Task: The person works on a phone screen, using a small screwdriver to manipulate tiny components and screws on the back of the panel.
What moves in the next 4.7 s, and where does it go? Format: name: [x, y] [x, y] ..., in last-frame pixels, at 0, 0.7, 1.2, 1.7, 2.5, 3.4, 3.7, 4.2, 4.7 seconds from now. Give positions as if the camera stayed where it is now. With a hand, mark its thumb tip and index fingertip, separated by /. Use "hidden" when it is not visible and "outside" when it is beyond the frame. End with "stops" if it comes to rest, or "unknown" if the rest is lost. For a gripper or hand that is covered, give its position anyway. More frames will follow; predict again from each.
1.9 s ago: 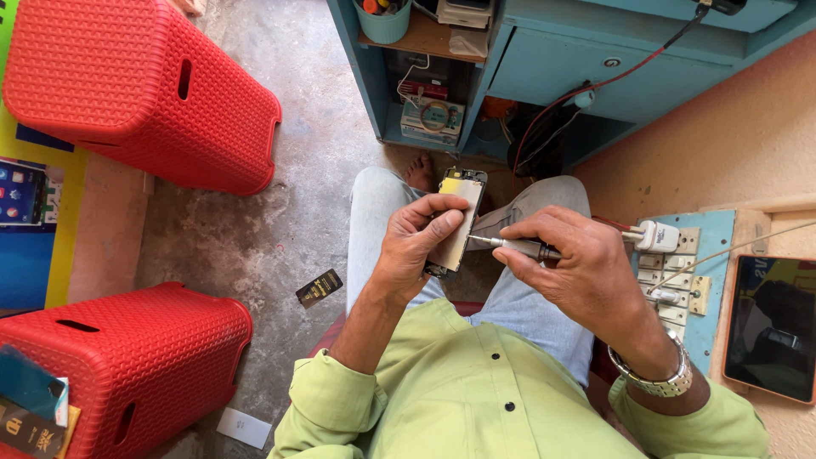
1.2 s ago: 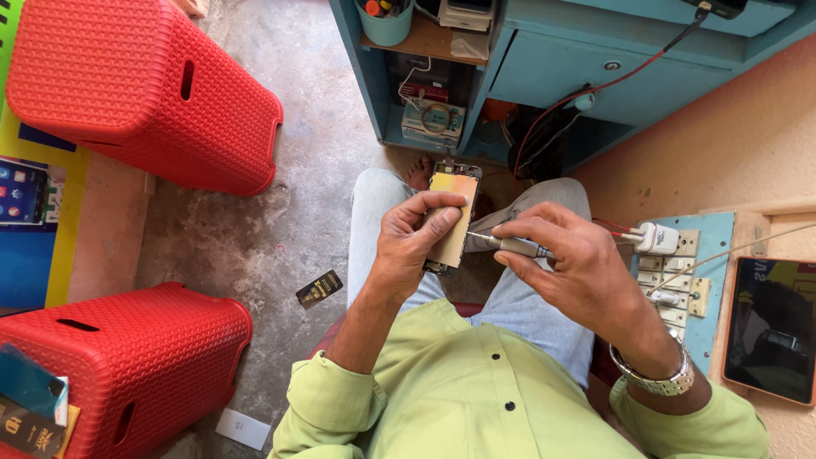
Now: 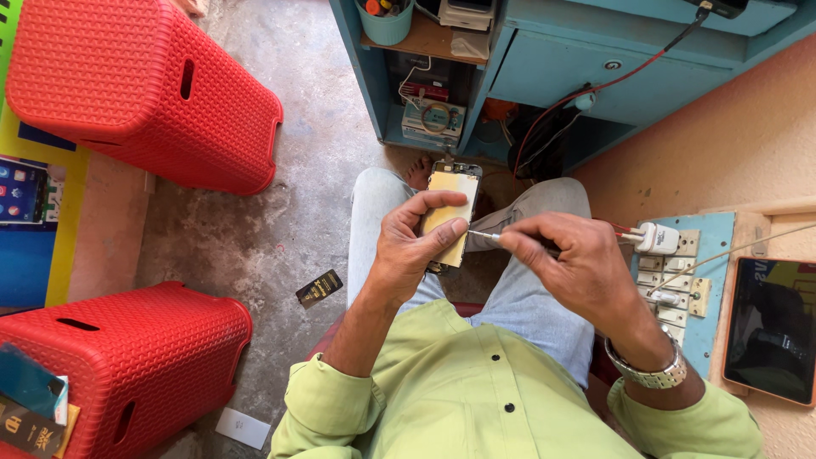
phone screen panel: [449, 215] [449, 215] [448, 212] [448, 177] [452, 159] [444, 169] stops
small silver screwdriver: [520, 242] [523, 239] [546, 208] outside outside hidden hidden outside outside
left hand: [462, 226]/[462, 202] [461, 223]/[462, 202] [461, 224]/[459, 200] [464, 188]/[461, 165] [467, 166]/[464, 147] [458, 175]/[457, 157] stops
right hand: [503, 246]/[511, 230] [509, 241]/[515, 228] [540, 208]/[545, 196] outside outside outside outside outside outside

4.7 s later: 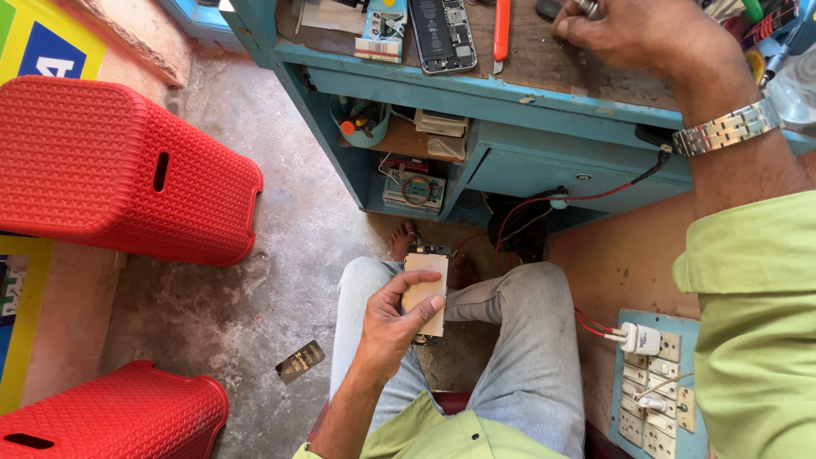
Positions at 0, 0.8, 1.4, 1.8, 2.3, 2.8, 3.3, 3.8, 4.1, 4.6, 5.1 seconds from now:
phone screen panel: [425, 295] [424, 294] [424, 295] [423, 293] [422, 292] [437, 295] [441, 317] [439, 322] stops
small silver screwdriver: [587, 6] [591, 33] [627, 13] [612, 52] [611, 57] [537, 230] [500, 321] [504, 326] [504, 329] [503, 336] [503, 338]
left hand: [440, 301]/[438, 280] [439, 301]/[436, 279] [439, 301]/[435, 278] [438, 301]/[436, 278] [439, 300]/[437, 277] [452, 302]/[454, 286] [458, 324]/[460, 307] [451, 323]/[456, 315] [444, 324]/[455, 314] [444, 325]/[454, 315] [450, 331]/[454, 315]
right hand: [561, 26]/[571, 20] [576, 51]/[561, 38] [598, 40]/[599, 29] [592, 58]/[603, 34] [584, 61]/[596, 38] [546, 228]/[537, 223] [506, 307]/[495, 306] [492, 329]/[491, 313] [492, 337]/[492, 316] [485, 343]/[488, 320] [487, 342]/[492, 322]

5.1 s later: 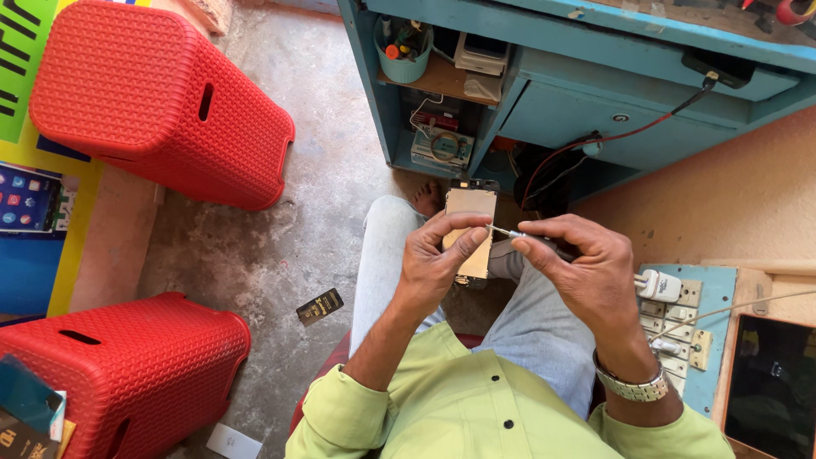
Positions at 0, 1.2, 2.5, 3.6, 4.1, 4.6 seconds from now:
phone screen panel: [468, 232] [453, 225] stops
small silver screwdriver: [535, 241] [538, 253] [510, 279] stops
left hand: [482, 235]/[487, 223] [460, 228]/[466, 212] [451, 226]/[457, 208] [460, 224]/[467, 208] stops
right hand: [519, 244]/[525, 226] [525, 255]/[528, 238] [496, 282]/[502, 262] [497, 274]/[502, 265] [493, 284]/[496, 261] [495, 279]/[498, 269]

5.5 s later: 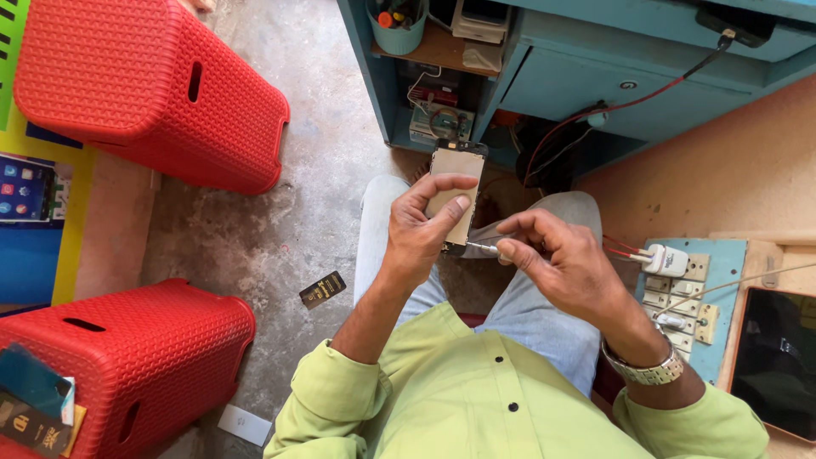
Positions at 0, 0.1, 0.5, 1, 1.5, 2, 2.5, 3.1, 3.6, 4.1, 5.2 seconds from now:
small silver screwdriver: [513, 254] [517, 254] [532, 249] [530, 233] [528, 235] [527, 231] [525, 230] [530, 229] [526, 229] [524, 230] [536, 209]
left hand: [465, 201]/[472, 184] [465, 201]/[472, 184] [461, 205]/[468, 187] [461, 211]/[469, 195] [468, 218]/[470, 197] [469, 219]/[471, 198] [469, 218]/[473, 197] [464, 216]/[468, 194] [465, 217]/[467, 196] [466, 217]/[468, 197] [474, 195]/[477, 172]
right hand: [501, 251]/[503, 228] [500, 254]/[507, 228] [513, 250]/[521, 233] [512, 238]/[519, 220] [510, 241]/[517, 219] [510, 239]/[511, 213] [507, 241]/[510, 210] [511, 239]/[516, 217] [506, 239]/[511, 216] [503, 238]/[510, 211] [515, 216]/[522, 194]

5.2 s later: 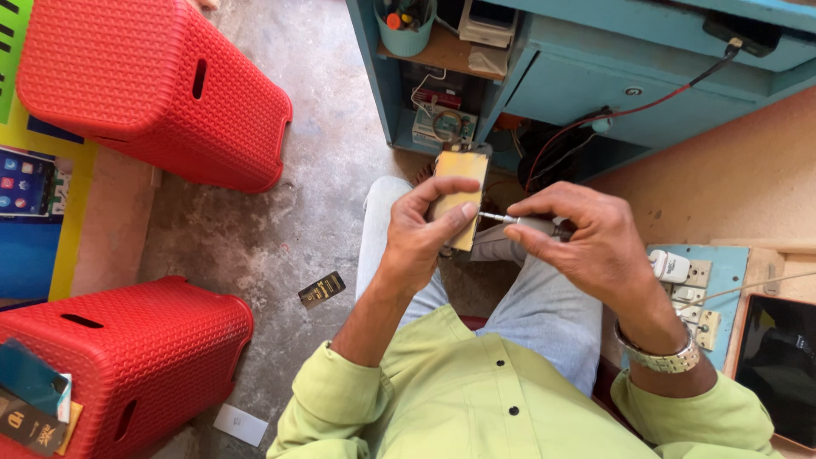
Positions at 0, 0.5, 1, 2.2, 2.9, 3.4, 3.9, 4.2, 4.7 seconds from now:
phone screen panel: [458, 200] outside outside outside outside outside stops
small silver screwdriver: [533, 224] [622, 0] outside outside outside outside outside outside outside
left hand: [472, 210]/[474, 187] outside outside outside outside outside outside stops
right hand: [512, 231]/[519, 209] [598, 9]/outside outside outside outside outside outside outside outside

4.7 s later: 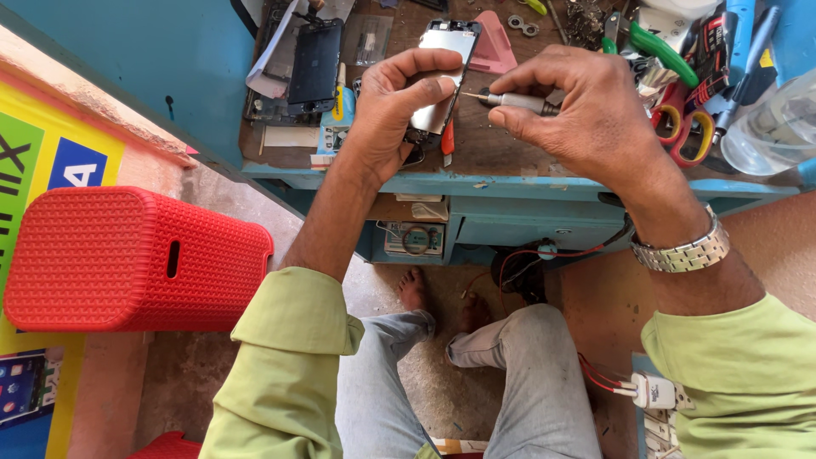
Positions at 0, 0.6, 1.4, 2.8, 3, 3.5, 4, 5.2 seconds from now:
phone screen panel: [440, 80] [440, 80] [433, 79] [490, 79] [499, 89] [435, 57] [409, 93] [407, 103]
small silver screwdriver: [518, 102] [518, 103] [528, 97] [587, 99] [596, 102] [574, 128] [534, 98] [546, 83]
left hand: [449, 87]/[455, 63] [452, 88]/[455, 61] [446, 85]/[453, 64] [468, 120]/[478, 110] [458, 132]/[474, 125] [452, 72]/[458, 59] [429, 92]/[436, 76] [425, 102]/[433, 85]
right hand: [494, 116]/[501, 89] [495, 116]/[502, 89] [505, 108]/[510, 87] [590, 90]/[584, 106] [601, 94]/[594, 111] [555, 129]/[557, 115] [512, 106]/[524, 87] [530, 90]/[534, 76]

